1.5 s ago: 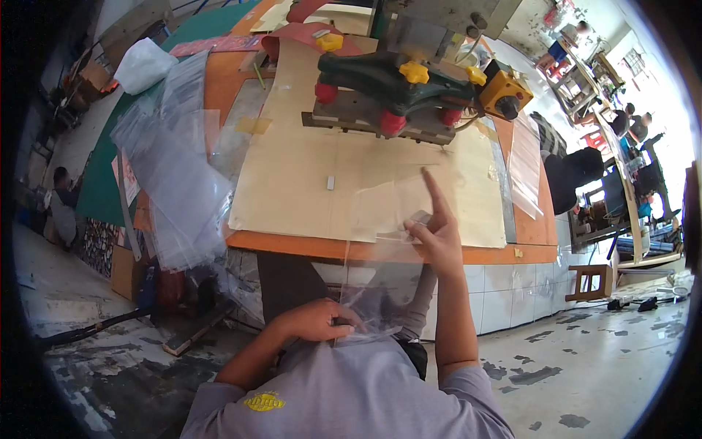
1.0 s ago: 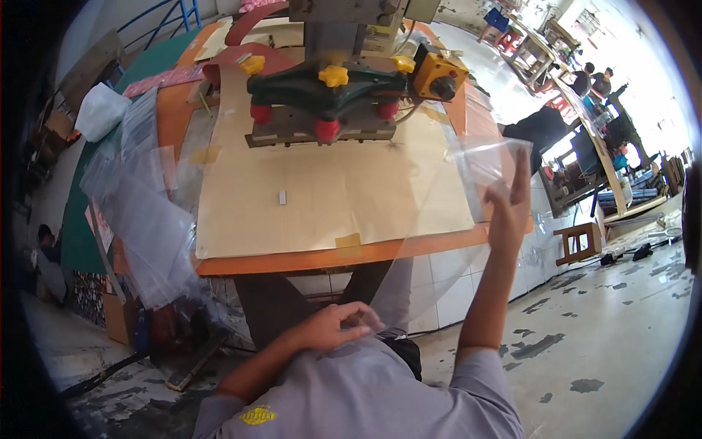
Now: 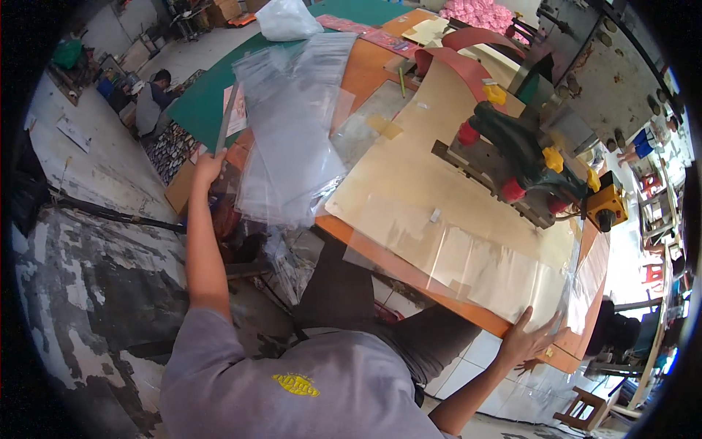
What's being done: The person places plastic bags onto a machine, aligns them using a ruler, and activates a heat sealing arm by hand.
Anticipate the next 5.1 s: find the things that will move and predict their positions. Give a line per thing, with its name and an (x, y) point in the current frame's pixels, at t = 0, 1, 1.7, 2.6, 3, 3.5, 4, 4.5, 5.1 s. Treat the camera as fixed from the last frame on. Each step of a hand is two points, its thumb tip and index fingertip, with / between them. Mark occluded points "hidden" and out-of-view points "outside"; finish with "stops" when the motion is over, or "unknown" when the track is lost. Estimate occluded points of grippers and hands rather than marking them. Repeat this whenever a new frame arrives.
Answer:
clear plastic bag: (461, 261) (461, 278) stops
long steel ruler: (227, 119) (425, 192) (458, 271) (452, 263) (463, 265) (510, 282) (508, 288) (505, 290) (502, 284)
left hand: (217, 145)/(210, 153) (415, 278)/(413, 249) (390, 261)/(394, 237) (388, 261)/(392, 232) (376, 250)/(382, 231) (361, 241)/(369, 223) (352, 238)/(358, 219) (346, 236)/(355, 217) (355, 239)/(361, 222)
right hand: (532, 307)/(560, 309) (500, 306)/(495, 303) (523, 298)/(525, 301) (518, 288)/(520, 291) (533, 298)/(544, 299) (554, 323)/(562, 315) (532, 326)/(545, 312) (529, 326)/(544, 313) (527, 329)/(544, 314)

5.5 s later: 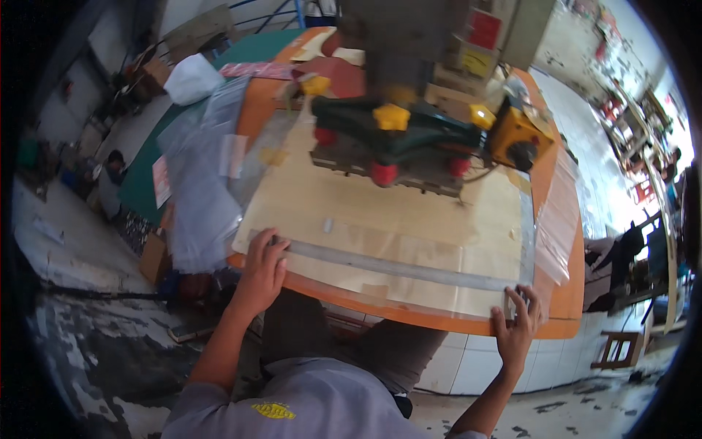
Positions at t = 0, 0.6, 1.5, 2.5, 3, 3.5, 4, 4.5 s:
long steel ruler: (397, 269) (385, 262) (373, 259) (377, 267) (405, 272) (416, 279) (415, 289) (417, 290)
left hand: (280, 255)/(282, 239) (291, 260)/(287, 236) (299, 267)/(283, 237) (302, 272)/(286, 239) (275, 264)/(270, 239) (263, 260)/(259, 235) stops
right hand: (494, 309)/(509, 290) (501, 305)/(513, 288) (512, 302)/(520, 285) (516, 312)/(525, 294) (495, 309)/(510, 295) (486, 312)/(505, 294) (483, 314)/(502, 298) (483, 314)/(502, 299)

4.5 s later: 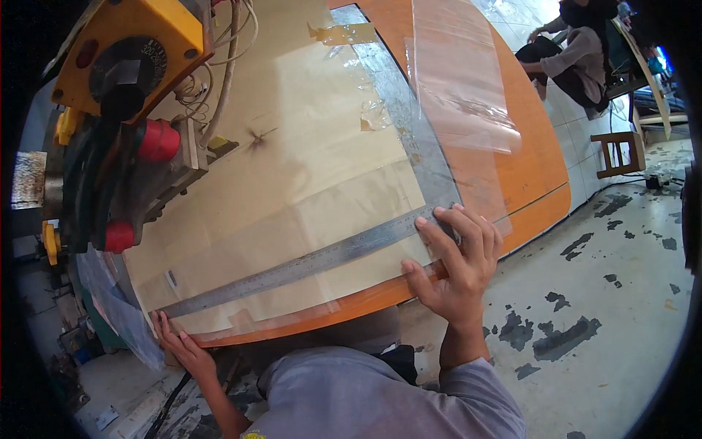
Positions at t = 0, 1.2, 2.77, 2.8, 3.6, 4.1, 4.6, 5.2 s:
clear plastic bag: (318, 255) (318, 255) (318, 255) (318, 255) (318, 255) (343, 195) (375, 196) (428, 86)
long steel ruler: (305, 264) (288, 253) (253, 260) (255, 261) (119, 360) (106, 312) (103, 298) (106, 317)
left hand: (178, 329)/(161, 310) (181, 322)/(163, 303) (184, 306)/(171, 296) (184, 309)/(171, 299) (109, 362)/(106, 347) (102, 308)/(103, 313) (106, 297)/(104, 301) (138, 338)/(114, 328)
right hand: (403, 257)/(421, 221) (418, 240)/(427, 212) (412, 238)/(413, 217) (414, 240)/(416, 222) (267, 346)/(233, 315) (482, 193)/(528, 180) (577, 160)/(573, 147) outside

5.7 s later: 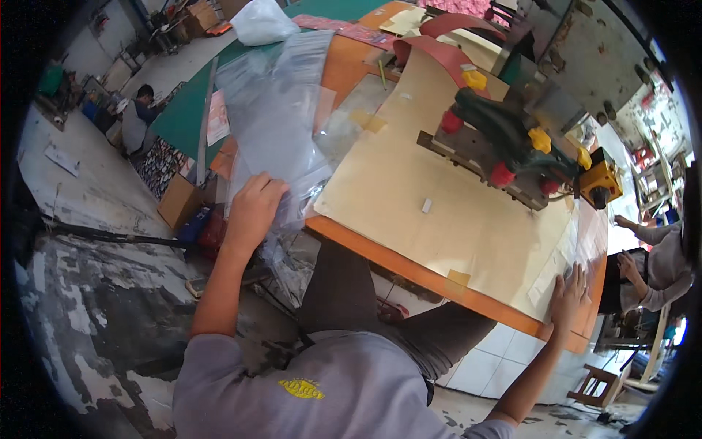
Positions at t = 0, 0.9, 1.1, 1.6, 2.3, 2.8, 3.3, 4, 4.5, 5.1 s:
clear plastic bag: (557, 258) (543, 270) (543, 270) (543, 270) hidden hidden hidden hidden hidden hidden
clear plastic bag: (280, 148) (336, 271) (412, 290) (453, 255) (466, 237) (456, 243) (463, 253) (477, 241) stops
left hand: (287, 194)/(279, 181) (385, 381)/(393, 372) (387, 374)/(394, 355) (442, 296)/(453, 257) (455, 251)/(459, 216) (337, 205)/(350, 190) (456, 136)/(466, 137) (462, 132)/(461, 134) (466, 132)/(469, 135) (466, 133)/(467, 135)
right hand: (560, 275)/(574, 262) (371, 283)/(367, 247) (458, 281)/(456, 249) (424, 353)/(418, 330) (458, 260)/(470, 236) (459, 266)/(473, 238) (461, 282)/(476, 262) (455, 297)/(472, 285) (456, 295)/(473, 290) (456, 299)/(473, 291)

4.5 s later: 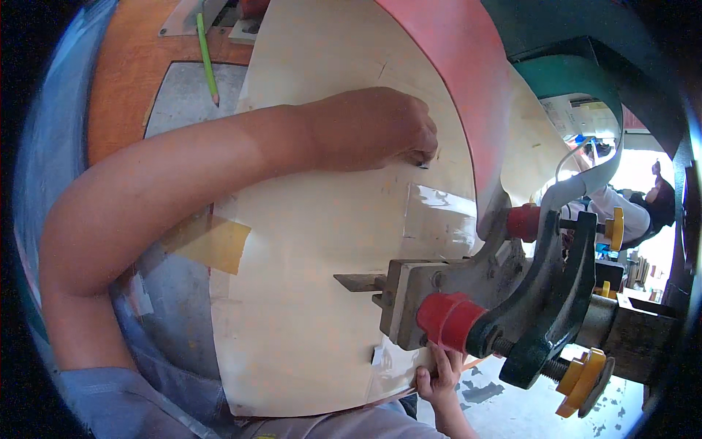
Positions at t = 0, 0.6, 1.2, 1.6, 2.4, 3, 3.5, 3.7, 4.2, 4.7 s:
clear plastic bag: (422, 280) (423, 280) (421, 282) (421, 282) (421, 281) (421, 283) (411, 319) (409, 321) (406, 314) (411, 320)
left hand: (413, 151)/(416, 152) (415, 159)/(415, 156) (417, 155)/(414, 151) (421, 158)/(419, 150) (416, 157)/(416, 153) (418, 162)/(421, 157) (409, 143)/(435, 140) (371, 132)/(380, 127) (312, 428)/(323, 398) (363, 374)/(367, 352)
right hand: (417, 367)/(429, 343) (417, 367)/(430, 342) (417, 368)/(429, 342) (417, 366)/(432, 341) (412, 368)/(429, 341) (414, 365)/(431, 336) (414, 356)/(430, 323) (414, 352)/(430, 319) (415, 338)/(437, 304) (414, 332)/(437, 299)

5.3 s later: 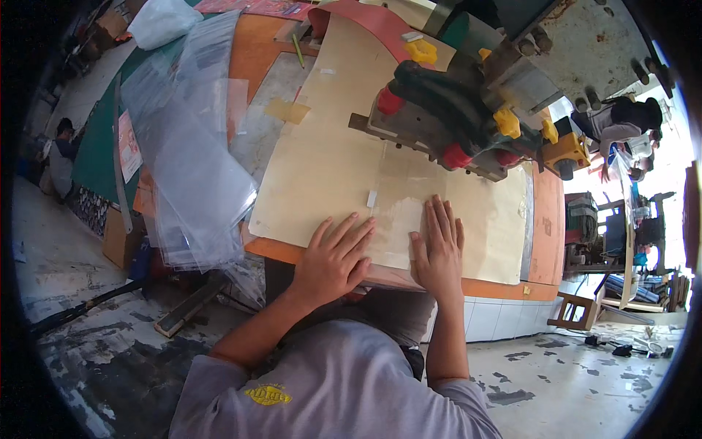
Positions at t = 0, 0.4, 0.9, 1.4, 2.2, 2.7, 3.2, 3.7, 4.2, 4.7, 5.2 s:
long steel ruler: (116, 154) (116, 154) (116, 154) (116, 154) (116, 154) (116, 154) (116, 154) (116, 143) (196, 254) (229, 350) (257, 309)
clear plastic bag: (408, 209) (408, 207) (409, 204) (411, 202) (408, 199) (402, 212) (400, 212) (403, 215) (414, 229) stops
left hand: (365, 258)/(370, 229) (369, 264)/(372, 233) (378, 288)/(379, 253) (378, 286)/(381, 252) (369, 280)/(374, 247) (363, 259)/(367, 230) (330, 262)/(336, 240) (125, 180)/(105, 184) (222, 271)/(229, 262) (374, 328)/(378, 318) (357, 310)/(358, 305)
right hand: (416, 233)/(431, 200) (417, 235)/(431, 201) (421, 247)/(437, 215) (425, 244)/(442, 214) (419, 240)/(437, 209) (415, 228)/(432, 195) (409, 249)/(423, 218) (403, 287)/(417, 259) (389, 310)/(396, 274) (313, 356)/(296, 332) (385, 349)/(375, 335)

